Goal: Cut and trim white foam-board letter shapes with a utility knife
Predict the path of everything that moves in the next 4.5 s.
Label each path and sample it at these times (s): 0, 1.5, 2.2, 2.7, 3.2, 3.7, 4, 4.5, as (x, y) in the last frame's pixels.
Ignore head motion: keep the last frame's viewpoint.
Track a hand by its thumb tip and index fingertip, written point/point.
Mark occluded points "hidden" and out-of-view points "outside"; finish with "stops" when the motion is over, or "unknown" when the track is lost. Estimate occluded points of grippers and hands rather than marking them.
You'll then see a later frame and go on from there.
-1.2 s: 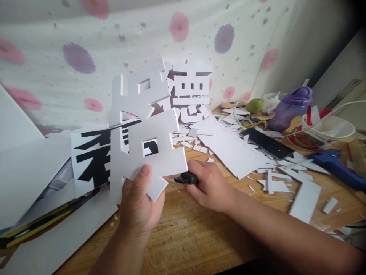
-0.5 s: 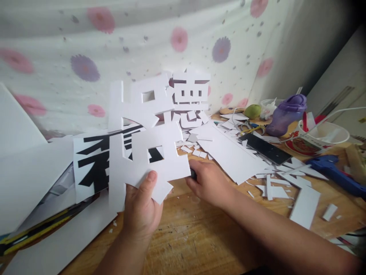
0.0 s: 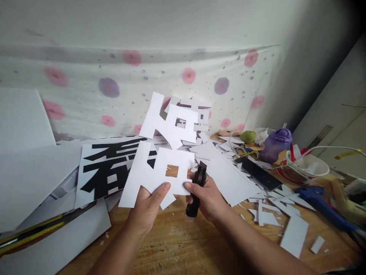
white foam-board character cutout (磊): (162, 149) (178, 150) (180, 157) (179, 155) (182, 151) (186, 147) (184, 147) (183, 145)
black utility knife: (196, 190) (196, 193) (194, 202) (196, 202) (199, 198) (202, 188) stops
left hand: (168, 181)/(164, 165) (170, 181)/(171, 177) (175, 183)/(168, 181) (175, 186)/(168, 195) (175, 193)/(166, 215) (166, 178)/(165, 185) (164, 180)/(162, 190) (167, 181)/(165, 191)
right hand: (185, 183)/(186, 181) (188, 178)/(191, 178) (183, 183)/(187, 187) (184, 185)/(187, 192) (186, 185)/(191, 190) (189, 179)/(195, 180) (189, 179)/(195, 177) (190, 177)/(196, 176)

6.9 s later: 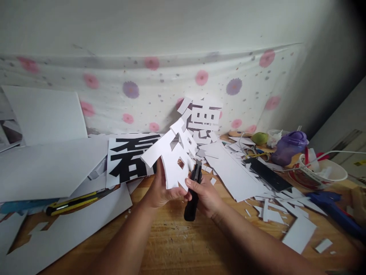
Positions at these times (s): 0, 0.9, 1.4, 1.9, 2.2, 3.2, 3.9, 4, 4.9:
white foam-board character cutout (磊): (176, 150) (177, 147) (182, 154) (188, 156) (189, 155) (185, 156) (185, 141) (187, 141) (199, 136)
black utility knife: (193, 191) (193, 220) (196, 225) (201, 230) (201, 231) (199, 244) (207, 193) (207, 191) (189, 179)
left hand: (188, 190)/(173, 151) (167, 178)/(166, 159) (165, 181)/(171, 162) (171, 184)/(177, 164) (175, 183)/(178, 164) (176, 178)/(178, 161) (144, 166)/(159, 152) (146, 165)/(162, 153) (171, 168)/(171, 187)
right hand: (185, 179)/(186, 183) (174, 203)/(180, 215) (176, 209)/(184, 225) (179, 213)/(189, 228) (180, 214)/(190, 230) (177, 231)/(191, 243) (195, 177)/(199, 173) (196, 174)/(200, 171) (184, 178)/(184, 181)

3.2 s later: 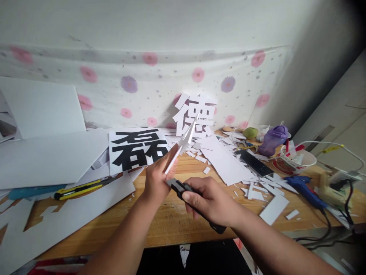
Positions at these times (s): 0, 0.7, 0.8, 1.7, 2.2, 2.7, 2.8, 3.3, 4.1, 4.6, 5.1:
white foam-board character cutout (磊): (184, 143) (183, 131) (185, 131) (195, 127) (205, 133) (204, 126) (205, 124) (208, 123) (199, 125) (205, 135) (208, 134)
black utility knife: (194, 205) (202, 173) (201, 172) (187, 165) (186, 170) stops
left hand: (176, 161)/(177, 148) (149, 151)/(160, 141) (151, 151)/(163, 141) (172, 153)/(172, 170) (175, 160)/(176, 173) (175, 159)/(178, 173) (176, 160)/(180, 174) (178, 161)/(181, 173) (176, 159)/(178, 173) (178, 160)/(175, 178) (179, 161)/(179, 178)
right hand: (178, 196)/(189, 206) (192, 160)/(195, 158) (193, 157)/(196, 157) (182, 164)/(182, 167) (183, 169)/(180, 168) (185, 170)/(183, 173) (185, 169)/(182, 172) (183, 169)/(180, 169) (183, 167)/(184, 166) (183, 169)/(184, 169) (181, 173)/(181, 173)

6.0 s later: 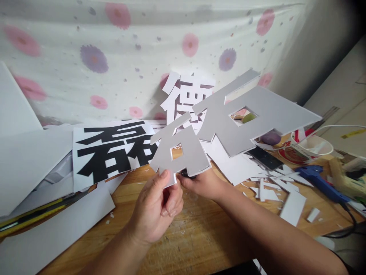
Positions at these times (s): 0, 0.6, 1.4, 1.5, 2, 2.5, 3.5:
white foam-board character cutout (磊): (210, 125) (211, 126) (209, 124) (210, 124) (212, 127) (198, 129) (173, 127)
black utility knife: (185, 175) (185, 175) (186, 177) (186, 178) (188, 183) (187, 177) (196, 169)
left hand: (170, 170)/(169, 199) (170, 169)/(168, 200) (171, 169)/(172, 195) (170, 170)/(171, 197) (168, 168)/(167, 194) (166, 166)/(167, 183) (163, 160)/(159, 157)
right hand: (179, 178)/(181, 179) (179, 179)/(181, 182) (176, 180)/(177, 181) (176, 182)/(174, 181) (180, 192)/(181, 192) (182, 181)/(185, 184) (184, 154)/(184, 159)

